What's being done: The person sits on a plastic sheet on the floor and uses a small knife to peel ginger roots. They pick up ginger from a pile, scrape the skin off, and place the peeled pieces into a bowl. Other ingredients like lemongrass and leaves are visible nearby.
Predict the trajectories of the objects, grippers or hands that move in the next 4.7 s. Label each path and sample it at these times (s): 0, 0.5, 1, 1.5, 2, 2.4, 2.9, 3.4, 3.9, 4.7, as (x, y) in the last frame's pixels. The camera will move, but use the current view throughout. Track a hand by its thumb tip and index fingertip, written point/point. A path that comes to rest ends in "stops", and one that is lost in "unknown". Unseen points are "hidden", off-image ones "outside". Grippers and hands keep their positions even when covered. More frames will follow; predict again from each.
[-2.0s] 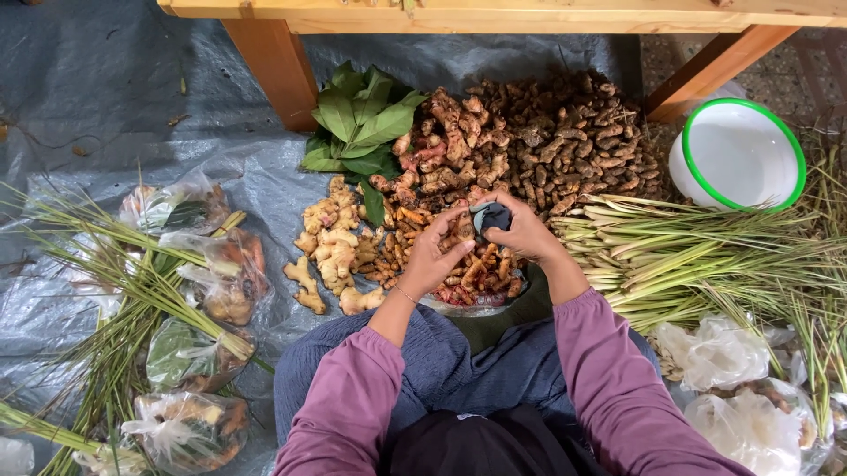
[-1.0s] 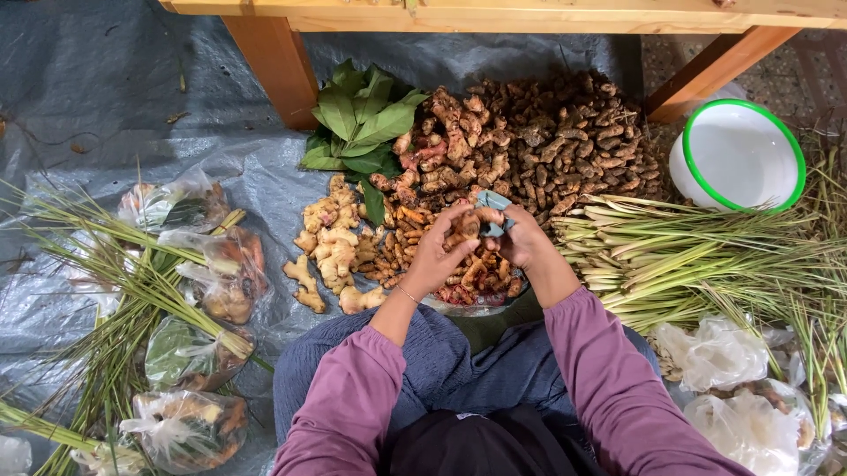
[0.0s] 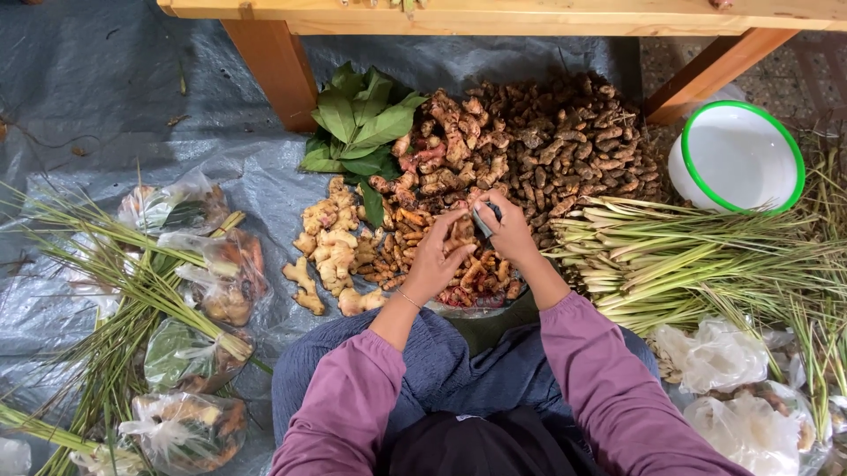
blue-grey scrubbing cloth: (486, 218) (501, 228) (464, 218) (480, 225) (481, 212) (493, 209) (475, 223) (482, 212) (482, 225) (515, 211)
small brown ginger root: (462, 230) (475, 227) (447, 215) (452, 213) (452, 226) (469, 227) (458, 236) (462, 236) (469, 237) (484, 214)
left hand: (472, 243)/(464, 210) (473, 248)/(481, 223) (453, 224)/(438, 194) (454, 222)/(439, 196) (467, 235)/(459, 210) (476, 242)/(468, 218) (460, 237)/(465, 232) (445, 238)/(467, 234) (472, 249)/(472, 229) (468, 219)/(463, 214)
right hand: (478, 200)/(476, 206) (486, 198)/(477, 212) (465, 211)/(464, 208) (482, 203)/(476, 205) (474, 206)/(466, 197) (500, 185)/(487, 194) (467, 204)/(463, 205) (480, 192)/(476, 190) (478, 211)/(490, 236) (496, 221)/(498, 200)

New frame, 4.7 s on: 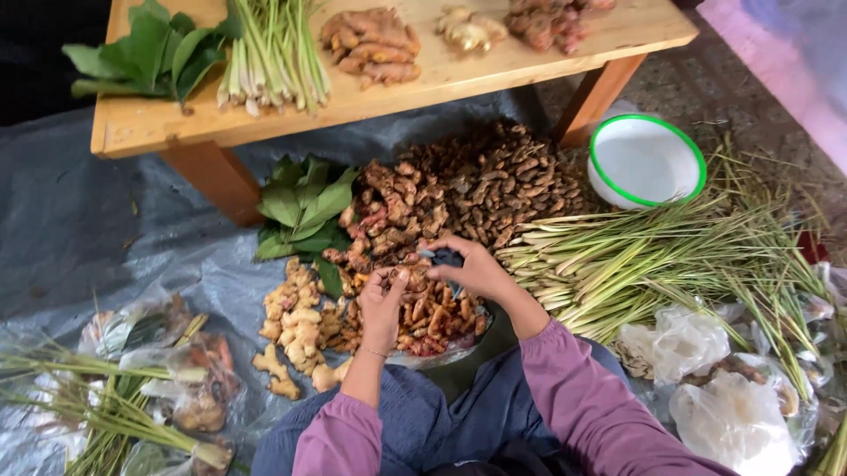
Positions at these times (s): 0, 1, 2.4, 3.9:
blue-grey scrubbing cloth: (445, 258) (623, 67) (444, 214) (397, 288)
small brown ginger root: (413, 268) (614, 52) hidden (563, 38)
left hand: (408, 273)/(404, 269) (561, 96)/(554, 72) (384, 281)/(384, 268) (344, 275)/(341, 284)
right hand: (429, 271)/(428, 251) (618, 79)/(622, 46) (434, 219)/(434, 202) (384, 302)/(389, 286)

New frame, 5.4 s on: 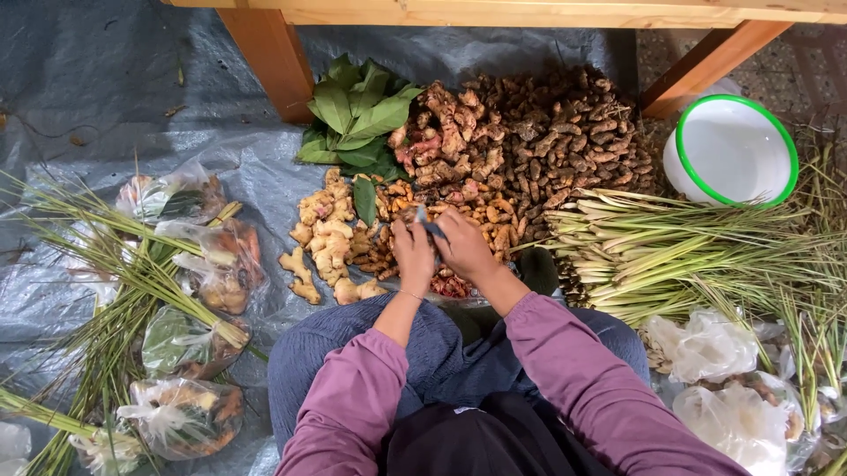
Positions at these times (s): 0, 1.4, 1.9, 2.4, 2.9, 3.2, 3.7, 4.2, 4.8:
blue-grey scrubbing cloth: (427, 223) (439, 233) (479, 212) (435, 235) (476, 258) (466, 229) (440, 236) (480, 241) (467, 220)
knobby reddish ginger root: (416, 233) (424, 230) (411, 219) (419, 218) (455, 232) (434, 229) (430, 217) (449, 221) (454, 240)
left hand: (417, 219)/(397, 217) (426, 228)/(404, 209) (416, 216)/(396, 213) (422, 211)/(406, 213) (465, 239)/(459, 221) (424, 217)/(430, 212) (428, 217)/(436, 219) (446, 220)/(444, 216) (443, 220)/(440, 241)
right hand: (432, 229)/(433, 228) (450, 217)/(444, 221) (491, 177)/(495, 196) (431, 227)/(433, 222) (456, 230)/(453, 247) (471, 190)/(466, 190) (440, 220)/(438, 227) (473, 207)/(465, 213) (455, 216)/(449, 205)

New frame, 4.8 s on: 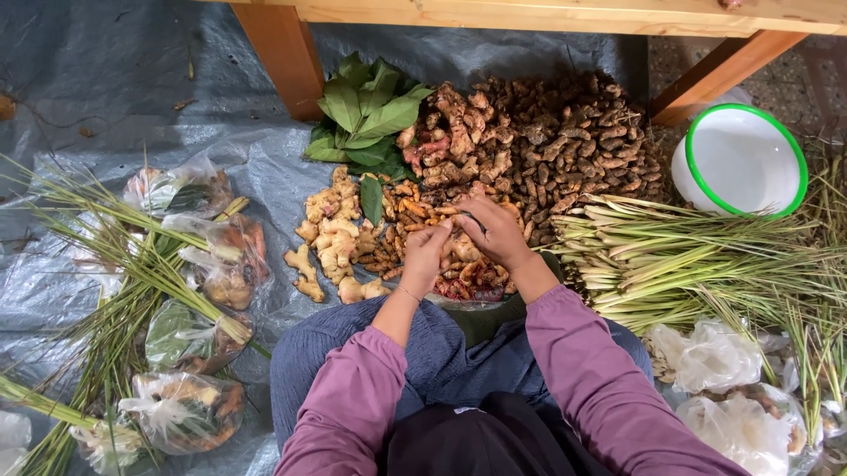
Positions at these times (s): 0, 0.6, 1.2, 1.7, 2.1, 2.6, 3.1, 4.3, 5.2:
blue-grey scrubbing cloth: (471, 221) (493, 243) (478, 216) (490, 227) (489, 213) (490, 227) hidden (466, 219) (456, 212)
knobby reddish ginger root: (458, 241) (473, 264) (457, 238) (470, 251) (464, 249) (457, 233) (446, 226) (462, 241) (441, 228)
left hand: (446, 220)/(444, 242) (485, 255)/(480, 241) (441, 217)/(456, 228) (472, 239)/(476, 235) (468, 236)/(471, 238) (462, 239)/(447, 225) (460, 238)/(449, 216) (472, 256)/(467, 230) (450, 233)/(446, 218)
right hand: (460, 217)/(454, 205) (467, 209)/(473, 227) (461, 203)/(460, 200) (477, 207)/(477, 220) (466, 208)/(470, 200) (487, 183)/(485, 195) (453, 215)/(453, 200) (452, 211)/(453, 202) (455, 221)/(444, 196)

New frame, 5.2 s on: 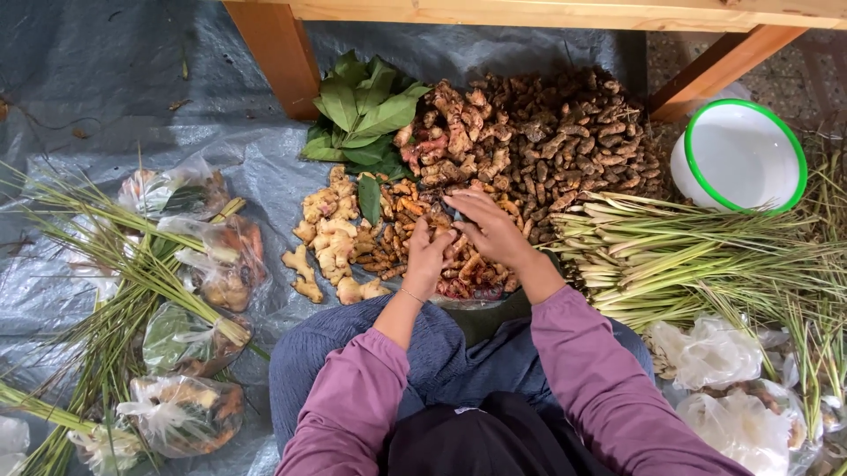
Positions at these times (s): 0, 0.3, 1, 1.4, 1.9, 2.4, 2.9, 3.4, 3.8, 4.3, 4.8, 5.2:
blue-grey scrubbing cloth: (455, 212) (465, 213) (475, 211) (496, 193) (473, 214) (501, 194) (483, 218) (483, 227) (480, 216) (486, 211) (461, 214) (489, 251)
knobby reddish ginger root: (441, 227) (447, 223) (452, 226) (467, 228) (445, 224) (459, 243) (452, 228) (463, 230) (450, 225) (466, 230) (444, 230) (466, 223)
left hand: (449, 232)/(445, 217) (455, 237)/(452, 217) (460, 237)/(453, 213) (469, 241)/(466, 217) (448, 225)/(453, 225) (485, 248)/(475, 240) (461, 229)/(452, 215) (472, 234)/(461, 207) (437, 217)/(431, 204) (466, 235)/(459, 212) (436, 219)/(436, 216) (461, 238)/(455, 213)
right hand: (454, 221)/(443, 195) (468, 212)/(451, 200) (465, 207)/(458, 196) (493, 187)/(487, 182) (455, 209)/(455, 190) (493, 181)/(484, 185) (483, 198)/(471, 195) (474, 217)/(469, 222) (464, 207)/(466, 203) (483, 211)/(475, 207) (454, 220)/(445, 209) (472, 208)/(465, 218)

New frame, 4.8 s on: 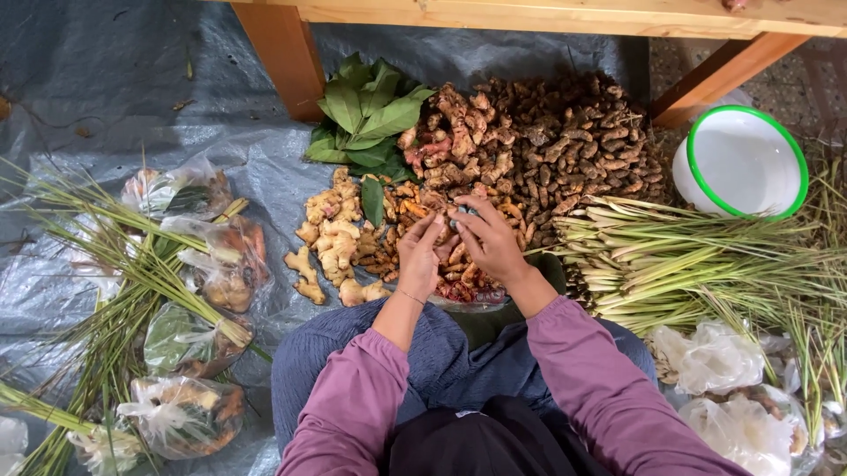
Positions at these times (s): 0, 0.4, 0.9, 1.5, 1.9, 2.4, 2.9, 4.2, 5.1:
blue-grey scrubbing cloth: (464, 216) (491, 253) (487, 212) (474, 221) (497, 220) (469, 220) (493, 217) (478, 226) (485, 217)
knobby reddish ginger root: (447, 231) (469, 225) (464, 233) (461, 224) (486, 243) (448, 242) (470, 236) (454, 253) (461, 249)
left hand: (439, 220)/(440, 217) (465, 239)/(459, 215) (467, 241)/(453, 222) (472, 245)/(460, 208) (480, 264)/(484, 232) (443, 220)/(447, 223) (480, 253)/(468, 210) (450, 225)/(462, 242) (477, 258)/(466, 234)
right hand: (458, 221)/(449, 210) (476, 210)/(468, 220) (478, 213)/(477, 200) (478, 205)/(479, 214) (481, 221)/(477, 220) (465, 216)/(461, 200) (478, 217)/(478, 211) (469, 212)/(466, 210) (493, 196)/(478, 193)

